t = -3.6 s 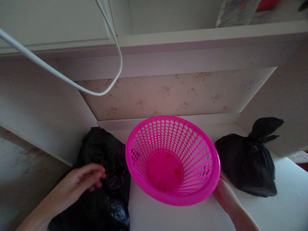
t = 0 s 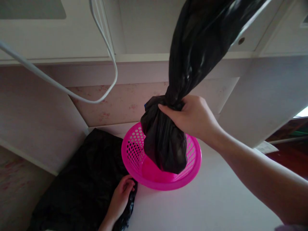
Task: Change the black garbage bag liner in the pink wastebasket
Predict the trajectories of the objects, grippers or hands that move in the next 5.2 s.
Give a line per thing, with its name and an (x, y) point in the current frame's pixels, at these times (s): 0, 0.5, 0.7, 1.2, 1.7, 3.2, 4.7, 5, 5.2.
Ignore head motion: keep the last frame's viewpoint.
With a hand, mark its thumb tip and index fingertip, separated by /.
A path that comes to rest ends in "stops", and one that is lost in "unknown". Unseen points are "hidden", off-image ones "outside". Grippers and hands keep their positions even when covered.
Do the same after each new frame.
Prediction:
black garbage bag with blue box and bottle: (165, 135) (159, 154) (160, 158) (161, 161) (161, 161) (161, 155) hidden (161, 163) (160, 163)
left hand: (135, 180)/(135, 180) (119, 172)/(118, 169) (112, 161)/(112, 159) (154, 145)/(157, 147) (155, 149)/(158, 151) (144, 142)/(149, 139) unknown
right hand: (161, 105)/(166, 108) (160, 133)/(161, 133) (158, 141)/(159, 139) (155, 156)/(157, 149) (165, 147)/(162, 144) (171, 145)/(163, 130) unknown

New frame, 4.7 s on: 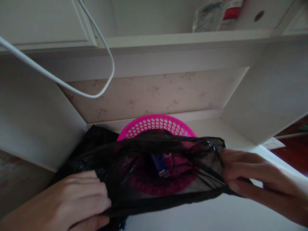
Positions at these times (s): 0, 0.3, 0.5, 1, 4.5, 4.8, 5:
black garbage bag with blue box and bottle: hidden (158, 163) (157, 163) (158, 163) (156, 155) stops

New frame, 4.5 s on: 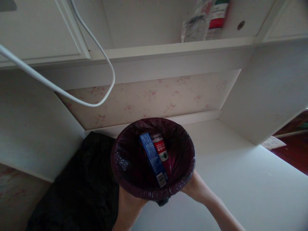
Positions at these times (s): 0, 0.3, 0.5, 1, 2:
left hand: (153, 173)/(137, 152) (150, 187)/(139, 168) (124, 187)/(114, 165) (112, 172)/(115, 171) (128, 177)/(124, 179)
right hand: (169, 186)/(173, 153) (177, 180)/(174, 167) (195, 154)/(191, 149) (197, 156)/(191, 156) (190, 171)/(184, 167)

